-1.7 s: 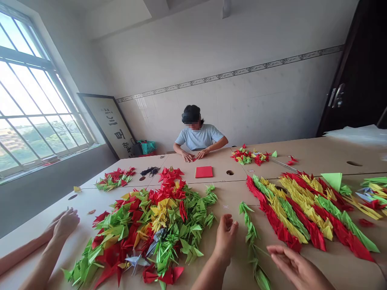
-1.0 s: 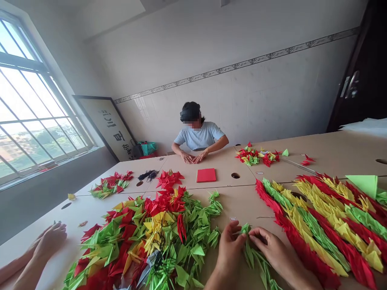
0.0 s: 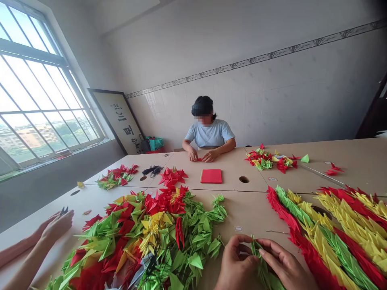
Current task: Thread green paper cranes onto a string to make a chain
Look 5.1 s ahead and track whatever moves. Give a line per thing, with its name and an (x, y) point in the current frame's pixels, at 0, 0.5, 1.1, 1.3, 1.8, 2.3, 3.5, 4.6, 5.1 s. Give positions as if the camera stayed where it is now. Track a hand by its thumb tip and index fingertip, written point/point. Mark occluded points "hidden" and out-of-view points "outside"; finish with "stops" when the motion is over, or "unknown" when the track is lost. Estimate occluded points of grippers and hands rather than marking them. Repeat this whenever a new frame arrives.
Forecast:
left hand: (261, 261)/(252, 243) (251, 241)/(250, 243) (265, 259)/(254, 244) (254, 246)/(252, 243) (258, 250)/(254, 249) (257, 252)/(250, 252) (256, 254)/(249, 252) (266, 269)/(255, 245) (258, 258)/(258, 253)
right hand: (259, 247)/(252, 241) (262, 246)/(258, 248) (260, 248)/(257, 251) (261, 248)/(257, 248) (259, 250)/(257, 255) (259, 248)/(258, 259) (258, 259)/(259, 258) (267, 246)/(268, 244) (267, 243)/(267, 240)

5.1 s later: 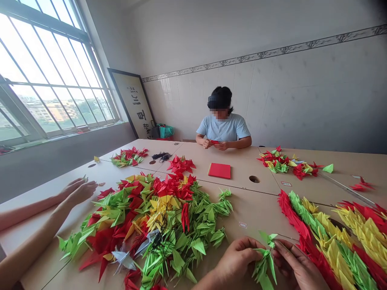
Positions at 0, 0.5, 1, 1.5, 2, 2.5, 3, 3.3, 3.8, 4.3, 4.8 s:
left hand: (263, 255)/(263, 251) (258, 244)/(252, 239) (269, 262)/(261, 242) (270, 254)/(259, 250) (266, 252)/(251, 250) (262, 247)/(248, 246) (261, 250)/(258, 247) (268, 254)/(258, 244) (268, 255)/(253, 245) (270, 255)/(258, 249) (270, 254)/(259, 253)
right hand: (275, 244)/(274, 241) (263, 247)/(261, 241) (269, 248)/(271, 254) (264, 253)/(263, 248) (263, 256)/(262, 256) (263, 257)/(259, 251) (263, 257)/(263, 255) (263, 257)/(263, 255) (262, 260)/(263, 258) (262, 260)/(265, 259) (264, 257)/(260, 252)

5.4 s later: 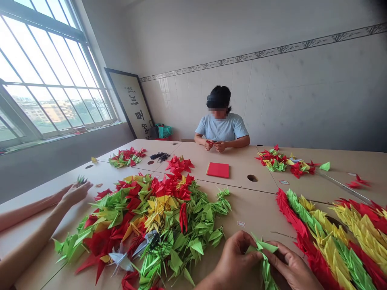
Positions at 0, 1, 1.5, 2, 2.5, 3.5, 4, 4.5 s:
left hand: (268, 257)/(255, 248) (266, 252)/(252, 246) (261, 246)/(251, 246) (256, 251)/(251, 247) (259, 258)/(251, 246) (268, 252)/(258, 249) (265, 260)/(260, 251) (267, 258)/(259, 250)
right hand: (264, 248)/(258, 243) (269, 255)/(261, 252) (269, 254)/(264, 256) (269, 254)/(264, 255) (267, 257)/(263, 257) (260, 249)/(258, 251) (262, 254)/(261, 255) (261, 253)/(260, 257)

